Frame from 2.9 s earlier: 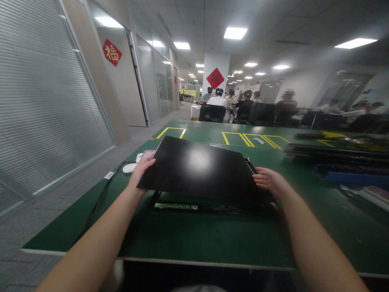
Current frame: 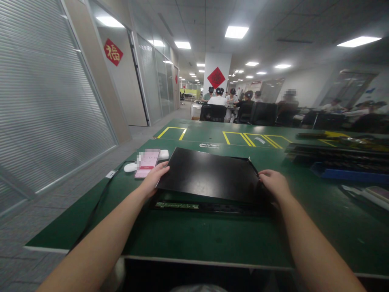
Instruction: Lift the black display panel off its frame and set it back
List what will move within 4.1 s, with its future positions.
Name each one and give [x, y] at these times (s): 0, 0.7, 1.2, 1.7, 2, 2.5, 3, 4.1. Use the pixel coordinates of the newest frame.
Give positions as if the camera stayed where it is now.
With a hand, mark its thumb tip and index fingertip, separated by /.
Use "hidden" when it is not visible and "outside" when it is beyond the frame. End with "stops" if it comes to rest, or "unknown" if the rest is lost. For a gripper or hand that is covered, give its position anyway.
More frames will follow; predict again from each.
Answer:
left hand: [173, 168]/[174, 163] [172, 170]/[175, 162] [174, 170]/[175, 163] [174, 171]/[176, 163] [174, 171]/[174, 164] [175, 171]/[175, 164] [175, 172]/[174, 167] [174, 180]/[172, 173]

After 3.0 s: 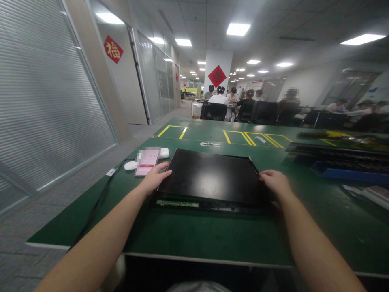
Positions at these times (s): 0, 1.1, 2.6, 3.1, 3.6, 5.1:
left hand: [175, 170]/[175, 166] [175, 178]/[172, 172] [172, 197]/[182, 181] [170, 199]/[182, 179] [170, 197]/[184, 181] [164, 179]/[175, 169]
right hand: [262, 178]/[259, 176] [263, 176]/[260, 174] [252, 179]/[247, 174] [253, 179]/[247, 178] [254, 179]/[248, 178] [261, 176]/[258, 173]

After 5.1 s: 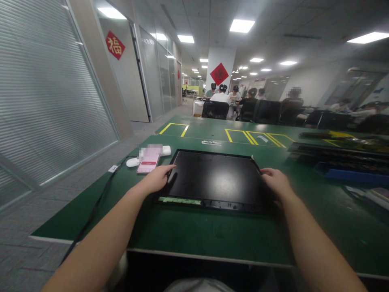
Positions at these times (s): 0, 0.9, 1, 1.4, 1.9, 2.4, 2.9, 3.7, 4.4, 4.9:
left hand: [166, 176]/[176, 167] [164, 178]/[176, 174] [164, 178]/[176, 174] [163, 179]/[173, 176] [163, 178]/[173, 175] [166, 175]/[174, 168] [166, 174]/[172, 168] [170, 171]/[174, 163] [173, 169]/[171, 159] [176, 171]/[173, 160]
right hand: [263, 176]/[260, 172] [264, 182]/[258, 178] [264, 182]/[258, 177] [267, 184]/[259, 177] [267, 184]/[259, 177] [266, 183]/[259, 177] stops

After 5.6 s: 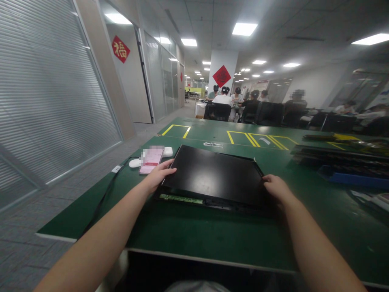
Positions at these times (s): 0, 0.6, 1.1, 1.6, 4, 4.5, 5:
black display panel: [217, 173] [216, 173] [217, 172] [216, 171] [283, 163] [299, 170] [296, 173]
left hand: [177, 170]/[179, 160] [178, 170]/[180, 159] [178, 170]/[180, 158] [178, 169]/[181, 156] [181, 171]/[176, 181] [181, 172]/[181, 177] [182, 175]/[182, 179]
right hand: [266, 185]/[262, 180] [266, 185]/[261, 180] [265, 185]/[261, 180] [265, 184]/[261, 179] [316, 171]/[321, 173] [318, 175]/[333, 176] [308, 178]/[315, 178]

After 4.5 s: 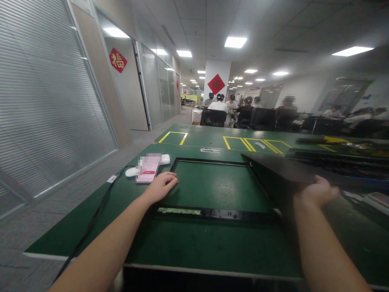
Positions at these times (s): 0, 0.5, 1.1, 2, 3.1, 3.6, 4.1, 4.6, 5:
black display panel: [293, 174] [291, 176] [290, 179] [290, 179] hidden [239, 161] [224, 152] [223, 169] [221, 173]
left hand: [179, 180]/[178, 185] [179, 183]/[179, 186] [179, 185]/[180, 187] [169, 187]/[180, 186] [175, 173]/[174, 167] [178, 177]/[174, 164] [175, 176]/[167, 167] [180, 184]/[176, 175] [181, 182]/[177, 172]
right hand: [311, 178]/[325, 178] [303, 181]/[309, 180] [296, 188]/[302, 186] [297, 188]/[302, 187] unknown

